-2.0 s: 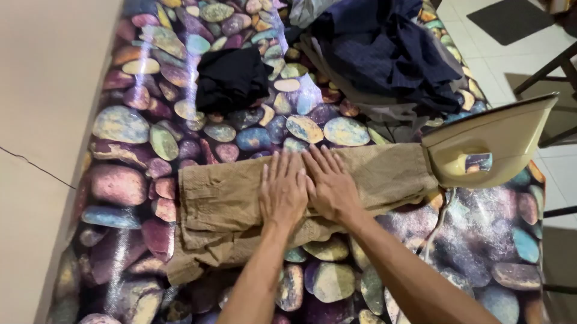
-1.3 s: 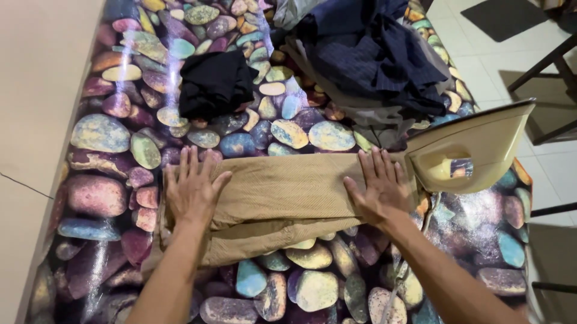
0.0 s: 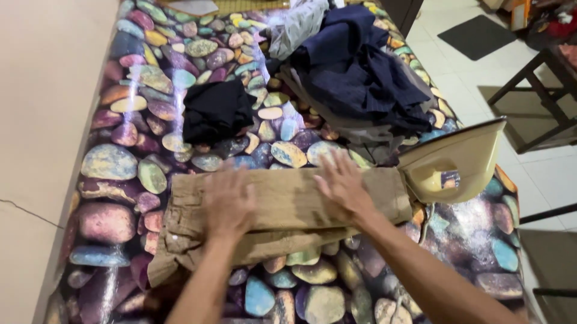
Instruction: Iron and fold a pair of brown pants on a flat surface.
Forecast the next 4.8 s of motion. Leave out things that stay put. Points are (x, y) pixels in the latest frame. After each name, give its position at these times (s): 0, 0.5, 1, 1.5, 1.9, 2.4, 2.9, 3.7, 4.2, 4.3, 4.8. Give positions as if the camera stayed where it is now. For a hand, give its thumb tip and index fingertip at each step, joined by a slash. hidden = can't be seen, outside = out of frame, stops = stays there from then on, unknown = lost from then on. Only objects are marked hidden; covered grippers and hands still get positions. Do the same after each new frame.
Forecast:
cream clothes iron: (453, 165) (453, 165) (453, 165) (454, 157) (441, 141) (348, 187) (327, 184) (330, 191) (320, 190) (315, 189) (336, 183)
left hand: (250, 185)/(242, 160) (245, 195)/(228, 169) (242, 191)/(225, 170) (270, 196)/(250, 175) (279, 205)/(250, 179) (275, 210)/(242, 177) (268, 225)/(235, 175) (245, 211)/(225, 181) (245, 212)/(221, 184) (245, 212)/(220, 183) (235, 209)/(220, 185)
right hand: (317, 176)/(323, 151) (340, 194)/(348, 167) (376, 176)/(388, 140) (450, 166)/(452, 162) (432, 128)/(437, 127) (327, 162)/(342, 169) (309, 172)/(342, 186) (325, 163)/(336, 170) (314, 161)/(325, 175) (305, 159)/(328, 176) (331, 153)/(342, 165)

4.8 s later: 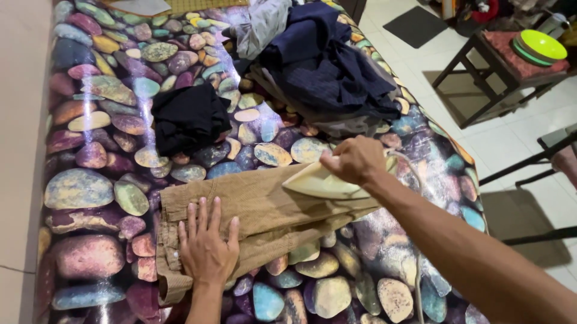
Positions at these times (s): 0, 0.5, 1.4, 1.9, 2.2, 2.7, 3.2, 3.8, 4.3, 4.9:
cream clothes iron: (332, 181) (348, 184) (344, 190) (345, 192) (344, 189) (341, 189) (336, 186) (334, 194) (319, 205) (319, 204)
right hand: (323, 153)/(334, 163) (341, 156)/(350, 165) (339, 162)/(344, 171) (339, 165)/(344, 172) (339, 163)/(345, 171) (337, 162)/(343, 170) (334, 161)/(340, 167) (330, 172)/(337, 183) (314, 183)/(339, 196) (315, 176)/(319, 184)

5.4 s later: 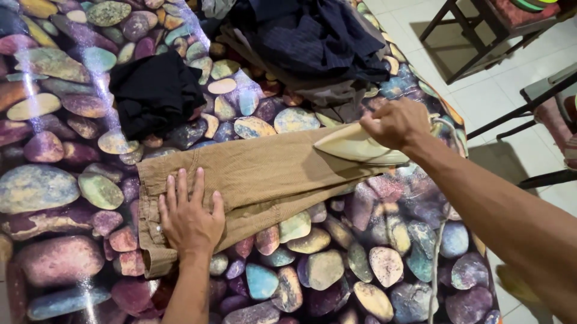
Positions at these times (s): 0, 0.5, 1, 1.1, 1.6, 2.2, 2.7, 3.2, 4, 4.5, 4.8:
cream clothes iron: (368, 144) (304, 153) (347, 143) (342, 143) (329, 145) (295, 166) (351, 158) (299, 184) (299, 181) (352, 166) (289, 196)
right hand: (368, 115)/(373, 127) (294, 125)/(316, 142) (348, 143)/(357, 129) (337, 141)/(347, 130) (318, 144)/(335, 137) (282, 166)/(292, 151) (351, 159)/(356, 145) (291, 190)/(318, 170) (290, 185)/(323, 169) (353, 168)/(376, 157) (284, 201)/(312, 176)

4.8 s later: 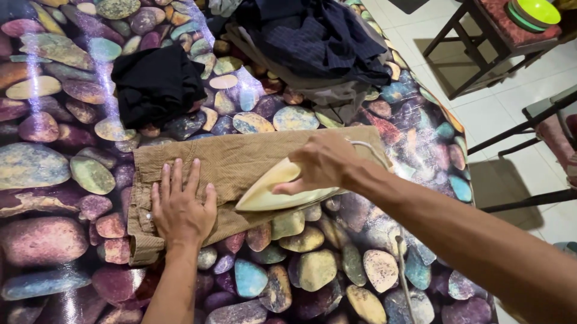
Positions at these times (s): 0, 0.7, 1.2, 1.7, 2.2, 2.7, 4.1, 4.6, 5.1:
cream clothes iron: (286, 189) (313, 172) (340, 155) (282, 174) (338, 154) (293, 165) (298, 143) (330, 142) (285, 180)
right hand: (281, 193)/(309, 171) (310, 173)/(329, 158) (340, 153)/(349, 140) (272, 176)/(305, 158) (332, 154)/(345, 145) (281, 166)/(291, 150) (292, 140)/(308, 131) (328, 141)/(344, 131) (280, 184)/(314, 162)

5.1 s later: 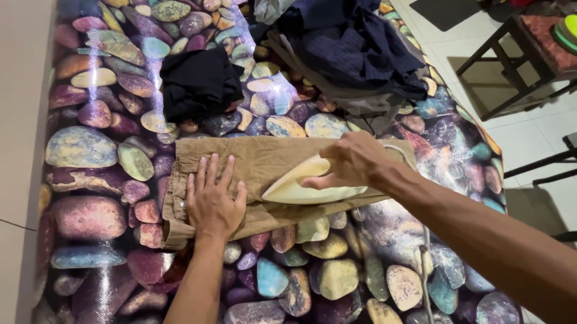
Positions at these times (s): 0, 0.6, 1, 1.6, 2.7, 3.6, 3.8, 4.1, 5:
cream clothes iron: (312, 183) (342, 192) (365, 186) (315, 206) (345, 179) (332, 151) (341, 159) (349, 156) (286, 142)
left hand: (240, 183)/(229, 156) (242, 184)/(231, 156) (242, 184)/(232, 156) (242, 184)/(233, 156) (241, 183)/(231, 154) (237, 178)/(226, 151) (247, 170)/(237, 154) (373, 137)/(347, 141) (309, 130)/(270, 144)
right hand: (308, 185)/(341, 168) (342, 198)/(374, 184) (367, 190)/(390, 177) (311, 216)/(348, 196) (343, 179)/(357, 168) (315, 132)/(347, 145) (327, 130)/(345, 141) (390, 134)/(380, 139) (382, 157)/(383, 126)

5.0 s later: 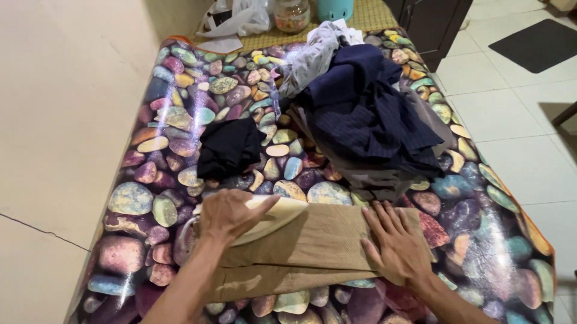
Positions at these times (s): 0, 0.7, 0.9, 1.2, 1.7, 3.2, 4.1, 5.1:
cream clothes iron: (252, 219) (239, 219) (278, 219) (256, 223) (235, 221) (243, 221) (248, 216) (234, 226)
left hand: (276, 209)/(240, 219) (242, 193)/(222, 211) (280, 197)/(259, 214) (255, 198)/(236, 215) (234, 197)/(217, 211) (243, 195)/(224, 211) (248, 188)/(231, 205) (232, 198)/(215, 217)
right hand: (365, 239)/(370, 205) (362, 241)/(365, 207) (364, 241)/(367, 207) (364, 241)/(367, 206) (392, 221)/(399, 202) (374, 218)/(387, 193) stops

